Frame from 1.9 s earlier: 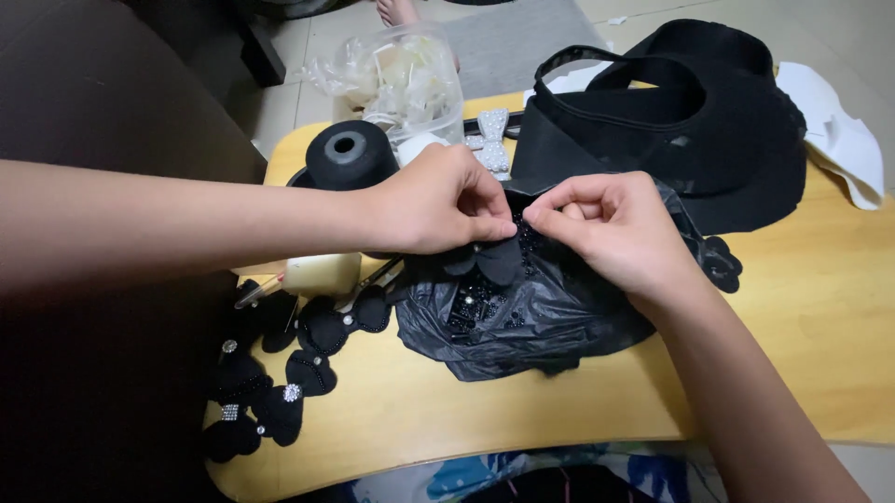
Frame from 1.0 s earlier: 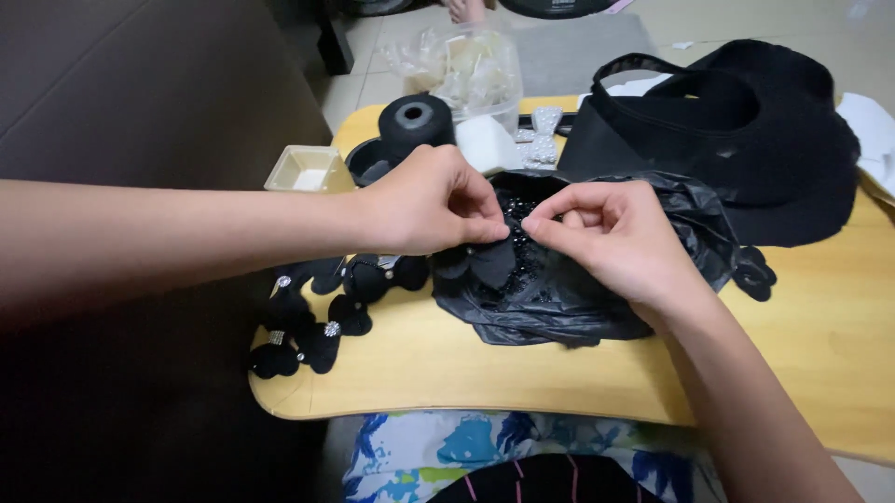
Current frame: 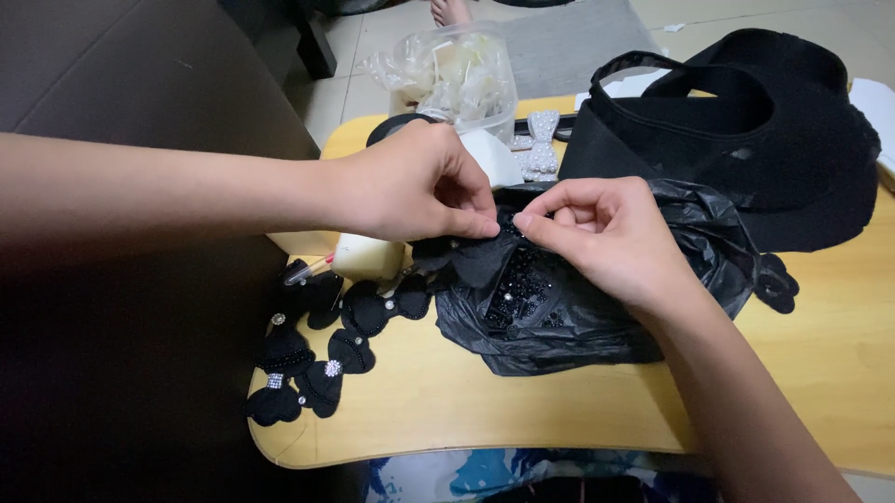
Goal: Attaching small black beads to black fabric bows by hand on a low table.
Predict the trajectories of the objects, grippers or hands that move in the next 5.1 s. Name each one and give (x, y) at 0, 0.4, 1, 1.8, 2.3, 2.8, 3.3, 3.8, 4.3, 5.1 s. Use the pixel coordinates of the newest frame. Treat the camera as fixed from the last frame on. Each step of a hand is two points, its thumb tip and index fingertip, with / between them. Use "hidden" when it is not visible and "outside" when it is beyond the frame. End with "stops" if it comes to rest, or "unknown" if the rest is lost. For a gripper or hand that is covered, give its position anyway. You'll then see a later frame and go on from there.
black fabric bow with rhinestone center: (460, 256) (469, 268) (472, 269) (456, 262) (461, 270) (468, 269) (456, 266) (456, 263) (483, 278) (502, 280)
left hand: (484, 228)/(487, 230) (495, 240)/(492, 240) (499, 244)/(497, 245) (478, 234)/(479, 238) (488, 242)/(488, 244) (493, 243)/(490, 242) (482, 238)/(482, 239) (482, 236)/(480, 239) (508, 250)/(506, 252) (525, 246)/(525, 249)
right hand: (526, 229)/(523, 220) (525, 243)/(522, 240) (532, 258)/(526, 251) (522, 251)/(512, 240) (527, 254)/(515, 243) (524, 253)/(515, 245) (521, 258)/(510, 253) (519, 260)/(510, 252) (539, 251)/(524, 247) (562, 246)/(556, 252)

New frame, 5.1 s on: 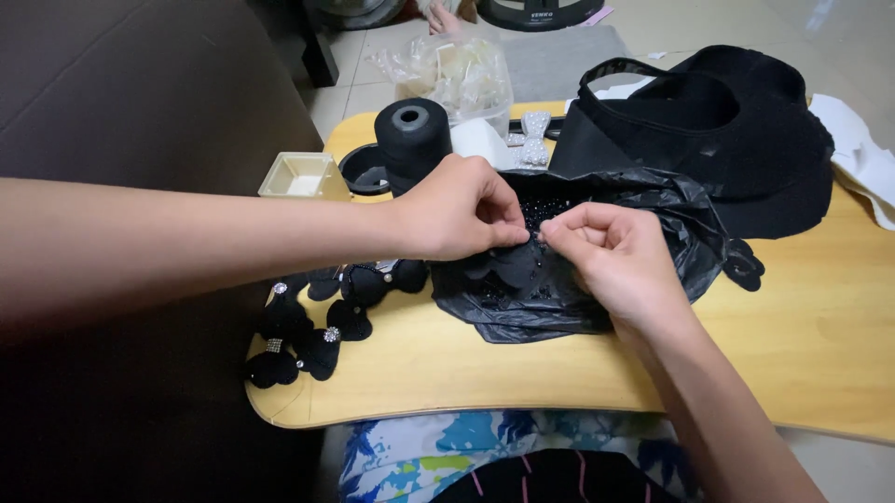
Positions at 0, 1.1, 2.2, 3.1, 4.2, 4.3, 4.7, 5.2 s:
black fabric bow with rhinestone center: (494, 264) (481, 266) (485, 291) (480, 279) (504, 285) (497, 286) (494, 276) (400, 258)
left hand: (516, 232)/(516, 236) (511, 241)/(510, 241) (507, 273)/(512, 249) (516, 259)/(522, 242) (478, 243)/(483, 212) (492, 274)/(503, 229) (502, 266)/(499, 256) (404, 260)/(415, 254)
right hand: (550, 232)/(545, 237) (534, 232)/(528, 242) (535, 236)/(533, 249) (525, 238)/(521, 246) (518, 241)/(510, 242) (513, 238)/(508, 238) (528, 231)/(522, 233) (463, 253)/(458, 252)

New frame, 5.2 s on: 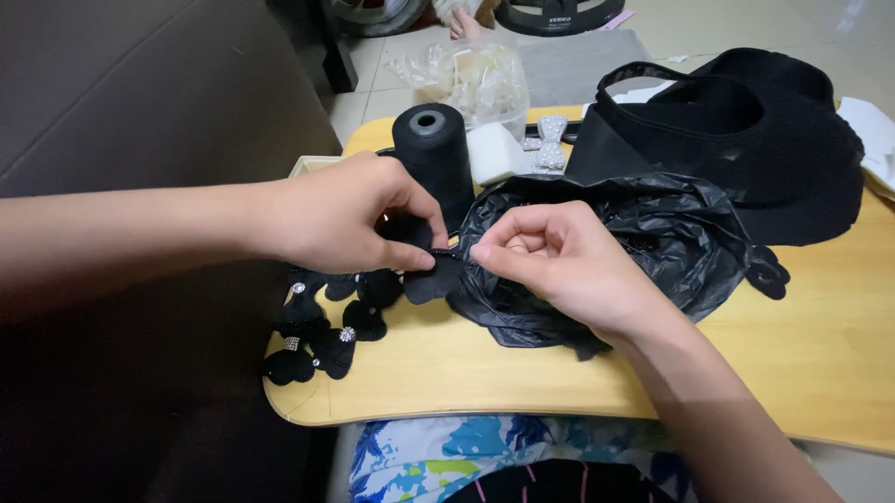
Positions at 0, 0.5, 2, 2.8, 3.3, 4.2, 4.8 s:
black fabric bow with rhinestone center: (420, 261) (436, 262) (471, 234) (483, 287) (479, 263) (507, 252) (569, 276)
left hand: (423, 263)/(434, 257) (441, 264)/(458, 255) (472, 233)/(483, 234) (500, 281)/(498, 276) (481, 263)/(484, 255) (520, 249)/(517, 241) (576, 268)/(574, 265)
right hand: (481, 257)/(476, 256) (505, 250)/(499, 248) (536, 252)/(532, 237) (543, 263)/(534, 260) (532, 257)/(524, 253) (563, 237)/(557, 231) (637, 242)/(634, 246)

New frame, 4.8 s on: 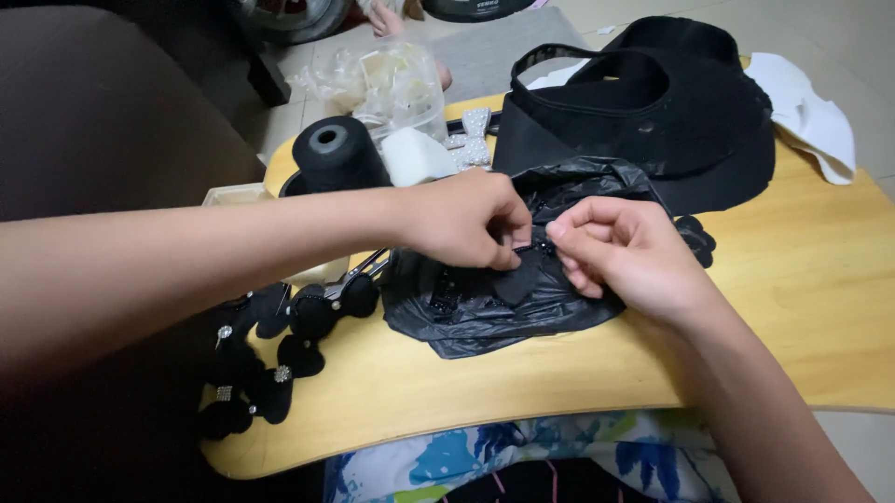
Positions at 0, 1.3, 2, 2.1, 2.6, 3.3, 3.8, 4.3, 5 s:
black fabric bow with rhinestone center: (502, 274) (399, 271) (430, 272) (436, 273) (439, 278) (400, 272) (403, 270) (452, 303) (464, 291)
left hand: (507, 265)/(506, 262) (399, 267)/(405, 264) (436, 262)/(440, 259) (446, 263)/(449, 258) (441, 271)/(447, 268) (399, 272)/(404, 266) (403, 265)/(406, 259) (460, 290)/(452, 285) (462, 272)/(464, 275)
right hand: (559, 232)/(557, 237) (450, 265)/(447, 269) (465, 254)/(461, 258) (472, 252)/(469, 255) (483, 253)/(479, 255) (449, 267)/(444, 271) (462, 259)/(455, 261) (479, 268)/(472, 271) (482, 255)/(482, 256)

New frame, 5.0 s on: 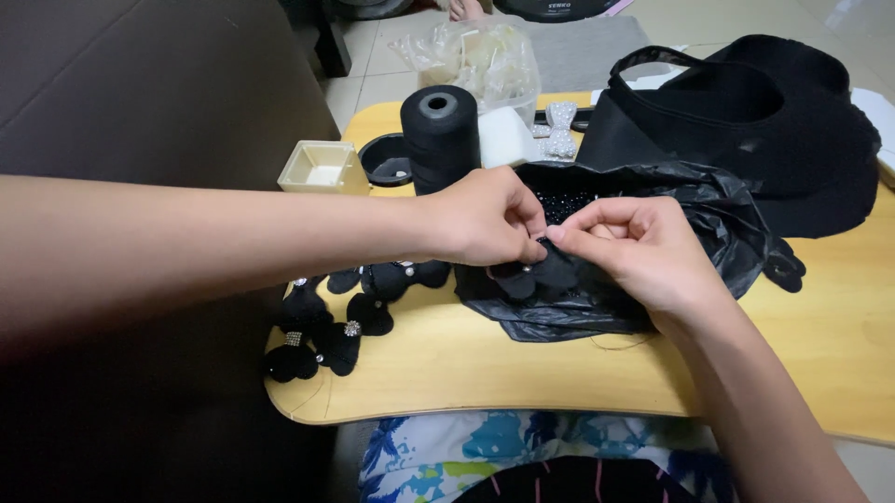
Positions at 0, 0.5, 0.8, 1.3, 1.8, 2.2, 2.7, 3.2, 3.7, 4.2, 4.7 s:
black fabric bow with rhinestone center: (530, 272) (537, 266) (540, 262) (535, 262) (532, 260) (545, 262) (546, 262) (544, 264) (551, 266) (545, 264) (473, 248)
left hand: (531, 253)/(531, 257) (545, 246)/(546, 244) (552, 241)/(553, 239) (541, 234)/(548, 238) (537, 229)/(542, 232) (545, 247)/(545, 232) (551, 237)/(551, 222) (550, 234)/(548, 228) (556, 240)/(553, 230) (549, 225)/(553, 229) (489, 206)/(495, 214)
right hand: (559, 238)/(560, 238) (564, 238)/(571, 233) (571, 231)/(573, 230) (566, 228)/(566, 231) (569, 232)/(564, 232) (570, 228)/(569, 223) (575, 229)/(574, 223) (575, 235)/(572, 224) (578, 229)/(576, 223) (573, 231)/(573, 222) (548, 233)/(543, 226)

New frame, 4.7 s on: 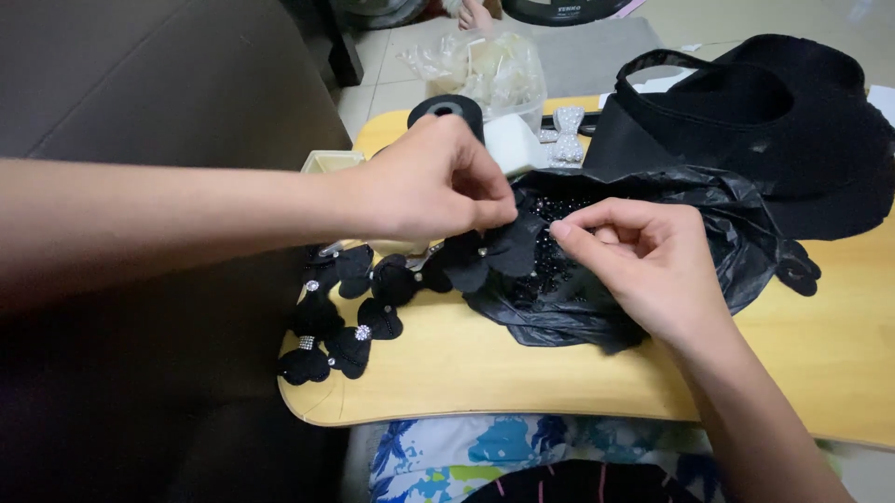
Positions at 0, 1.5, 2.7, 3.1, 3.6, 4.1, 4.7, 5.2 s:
black fabric bow with rhinestone center: (487, 253) (483, 254) (476, 242) (480, 258) (450, 245) (456, 249) (479, 223) (443, 225)
left hand: (501, 211)/(508, 219) (500, 217)/(503, 226) (489, 208)/(497, 218) (500, 225)/(504, 235) (468, 210)/(469, 219) (474, 216)/(475, 225) (497, 186)/(504, 191) (457, 191)/(467, 193)
right hand: (561, 237)/(557, 231) (589, 224)/(586, 236) (600, 227)/(593, 236) (595, 227)/(590, 237) (594, 231)/(588, 239) (595, 231)/(589, 237) (602, 224)/(591, 237) (639, 211)/(627, 226)

